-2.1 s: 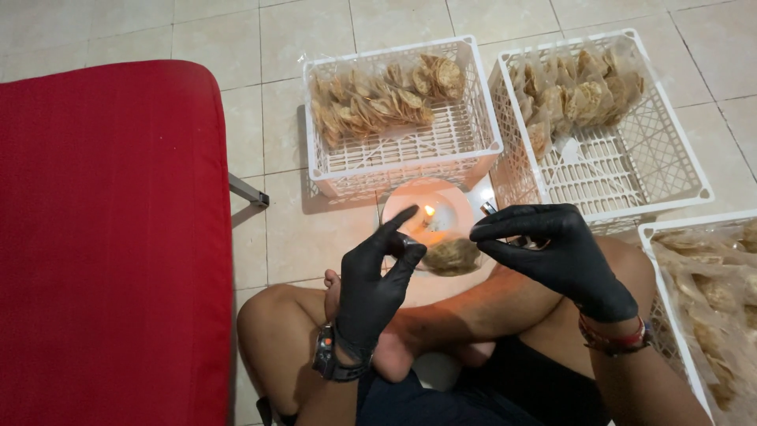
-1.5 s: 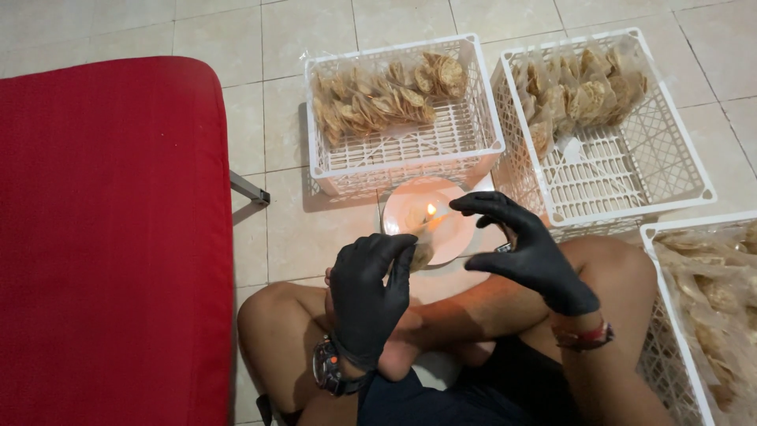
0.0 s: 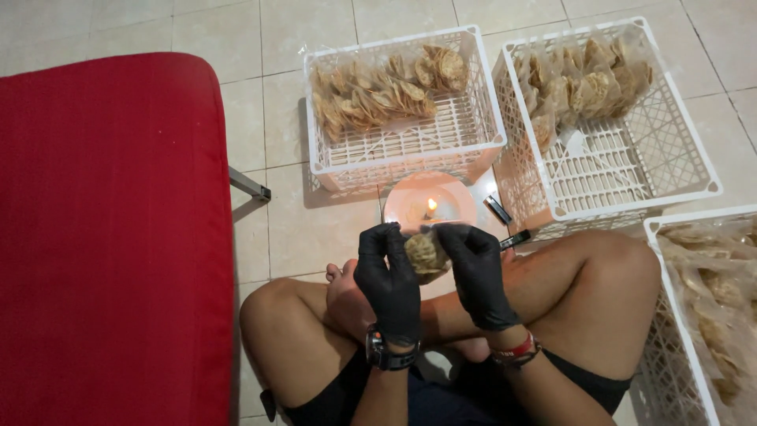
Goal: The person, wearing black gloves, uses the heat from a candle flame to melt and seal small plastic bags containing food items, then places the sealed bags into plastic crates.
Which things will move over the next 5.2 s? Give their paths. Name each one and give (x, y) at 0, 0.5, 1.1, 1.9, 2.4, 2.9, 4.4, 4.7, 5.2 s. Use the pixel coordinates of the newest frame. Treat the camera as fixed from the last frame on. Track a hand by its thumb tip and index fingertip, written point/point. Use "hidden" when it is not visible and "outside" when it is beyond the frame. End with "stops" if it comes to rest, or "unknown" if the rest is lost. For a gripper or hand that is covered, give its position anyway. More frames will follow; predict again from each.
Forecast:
small clear plastic bag of round chips: (426, 253) (429, 266) (415, 275) (421, 287) (417, 279) (421, 273) (417, 263) (421, 260) (421, 254)
left hand: (390, 231)/(397, 231) (387, 242)/(399, 248) (378, 245)/(390, 251) (384, 247)/(390, 249) (377, 247)/(387, 243) (386, 250)/(393, 247) (382, 243)/(390, 247) (383, 241)/(389, 247) (390, 242)/(392, 243)
right hand: (435, 227)/(433, 226) (442, 223)/(440, 226) (432, 256)/(436, 225) (457, 251)/(462, 246) (437, 252)/(432, 245) (456, 249)/(434, 236) (427, 229)/(427, 233) (424, 221)/(426, 227) (427, 216)/(428, 221)

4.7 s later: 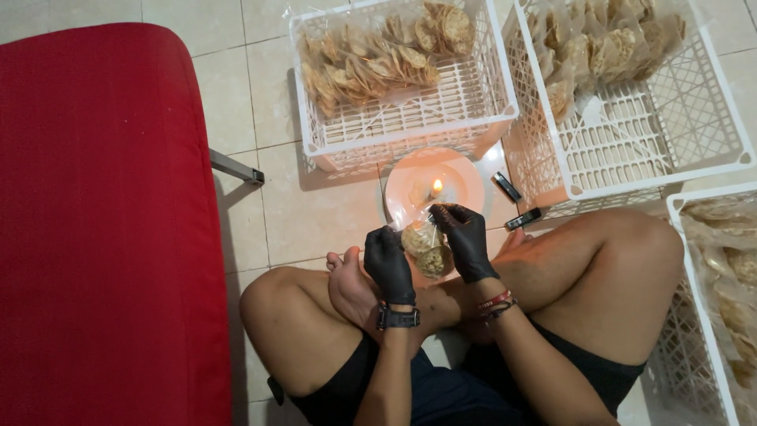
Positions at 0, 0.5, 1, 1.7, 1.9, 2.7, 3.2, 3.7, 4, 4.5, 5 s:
small clear plastic bag of round chips: (426, 246) (426, 239) (424, 237) (437, 228) (438, 227) (442, 250) (437, 268) (450, 258) (454, 255) (447, 257) (438, 246)
left hand: (385, 227)/(391, 233) (392, 227)/(395, 228) (385, 228)/(393, 235) (400, 213)/(403, 219) (401, 209)/(406, 216) (411, 231)/(413, 238) (409, 251)/(413, 260) (427, 249)/(422, 232) (442, 248)/(442, 235) (433, 237)/(436, 236) (418, 221)/(419, 222)
right hand: (428, 205)/(431, 211) (431, 199)/(432, 204) (430, 201)/(432, 205) (446, 190)/(447, 192) (447, 189)/(449, 193) (462, 223)/(462, 218) (450, 253)/(453, 247) (448, 239)/(453, 240) (455, 233)/(460, 236) (446, 232)/(452, 232) (448, 215)/(449, 216)

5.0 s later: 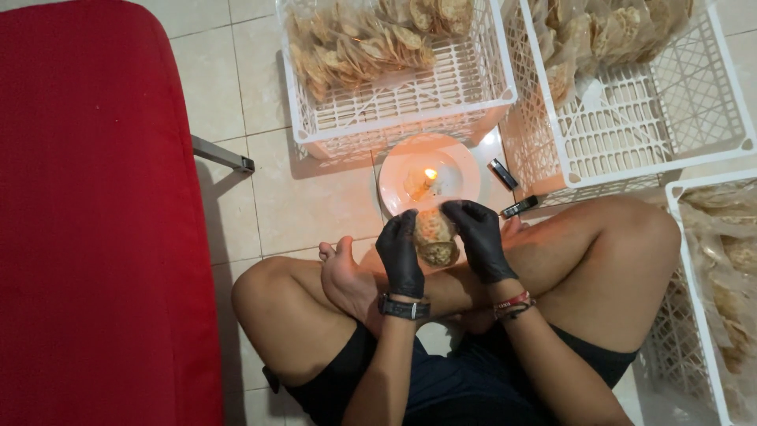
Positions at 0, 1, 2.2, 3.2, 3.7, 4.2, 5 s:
small clear plastic bag of round chips: (434, 235) (472, 215) (455, 216) (422, 230) (414, 254) (412, 266) (413, 280)
left hand: (413, 210)/(414, 210) (446, 184)/(450, 185) (430, 187)/(432, 186) (397, 208)/(405, 205) (392, 241)/(400, 240) (398, 247)/(403, 245) (402, 261)/(408, 263)
right hand: (444, 203)/(445, 204) (486, 171)/(489, 173) (470, 173)/(472, 176) (430, 198)/(433, 198) (425, 234)/(428, 229) (417, 249)/(422, 243) (390, 259)/(397, 257)

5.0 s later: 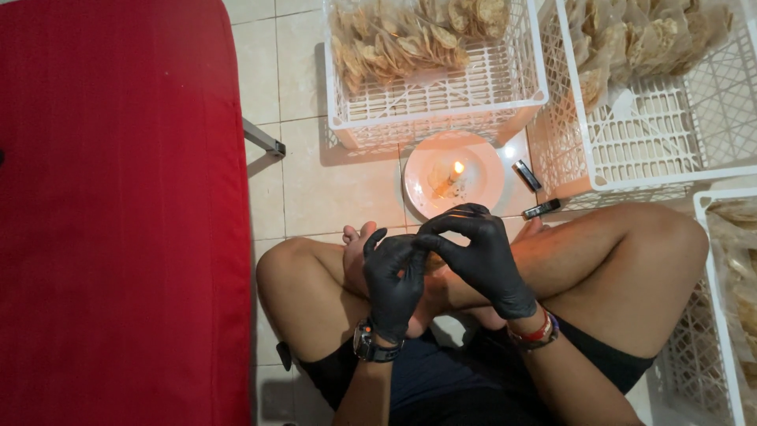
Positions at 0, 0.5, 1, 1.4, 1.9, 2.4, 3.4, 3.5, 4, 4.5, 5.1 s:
small clear plastic bag of round chips: (434, 259) (433, 251) (445, 232) (446, 228) (452, 224) (476, 211) (548, 229) (572, 237) (712, 109) (612, 85) (606, 90)
left hand: (425, 242)/(430, 244) (424, 235)/(427, 235) (426, 216)/(432, 214) (419, 208)/(426, 203) (416, 207)/(419, 197) (494, 263)/(457, 201) (539, 264)/(528, 231) (552, 264)/(543, 231) (542, 255)/(526, 210) (521, 248)/(510, 219) (512, 252)/(501, 225)
right hand: (414, 236)/(421, 235) (439, 241)/(449, 224) (460, 215)/(466, 211) (473, 213)/(477, 186) (450, 254)/(456, 197) (475, 231)/(477, 202) (641, 187)/(641, 145) (609, 208)/(603, 183) (744, 93)/(736, 100) (633, 60)/(627, 78) (657, 68)/(615, 75)

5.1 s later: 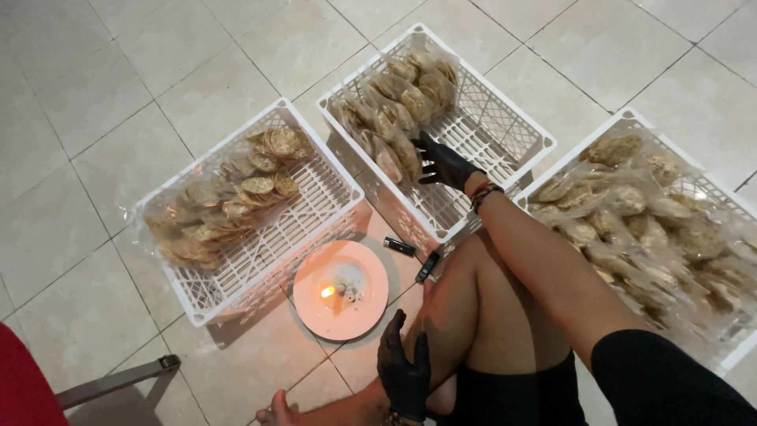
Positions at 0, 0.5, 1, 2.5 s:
left hand: (419, 331)/(396, 312) (417, 332)/(398, 313) (291, 389)/(285, 383) (282, 326)/(260, 316)
right hand: (424, 130)/(408, 138) (425, 132)/(417, 126) (457, 112)/(454, 105) (240, 182)/(241, 179)

